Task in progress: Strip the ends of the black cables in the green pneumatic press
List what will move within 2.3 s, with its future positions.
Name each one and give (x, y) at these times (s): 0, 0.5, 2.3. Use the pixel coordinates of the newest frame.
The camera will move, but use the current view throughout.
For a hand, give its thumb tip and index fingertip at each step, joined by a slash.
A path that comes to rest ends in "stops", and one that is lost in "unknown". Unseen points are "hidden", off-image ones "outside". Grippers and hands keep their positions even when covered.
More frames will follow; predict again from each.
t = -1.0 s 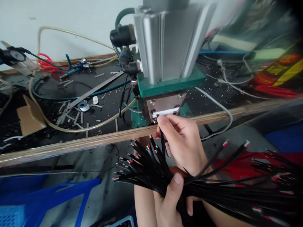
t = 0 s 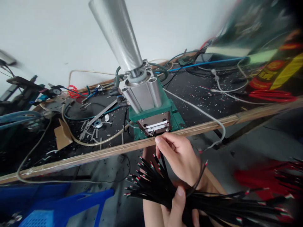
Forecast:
bundle of black cables: (189, 201) (186, 194) (182, 199)
left hand: (178, 181)/(168, 169) (174, 179)/(172, 176) (169, 185)/(173, 183)
right hand: (155, 137)/(160, 156) (151, 130)/(154, 149) (186, 158)/(182, 179)

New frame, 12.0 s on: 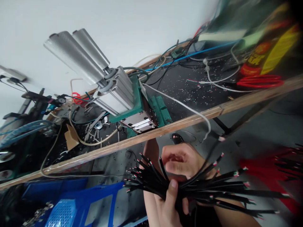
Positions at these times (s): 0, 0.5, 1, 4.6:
bundle of black cables: (182, 189) (176, 192) (169, 183) (174, 189)
left hand: (171, 175)/(157, 164) (165, 180)/(169, 183) (157, 171)/(163, 172) (163, 176)/(165, 171)
right hand: (164, 165)/(164, 170) (140, 139)/(144, 153) (132, 130)/(141, 146) (136, 140)/(141, 152)

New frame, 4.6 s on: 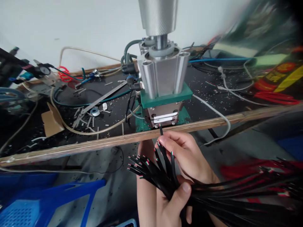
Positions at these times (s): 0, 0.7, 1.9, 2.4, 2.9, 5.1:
bundle of black cables: (194, 195) hidden (190, 190) (191, 194) (194, 190) (188, 194)
right hand: (157, 134)/(158, 149) (155, 121)/(157, 141) (162, 134)/(163, 155) (188, 147)/(184, 175) (195, 134)/(182, 157) (157, 120)/(161, 139)

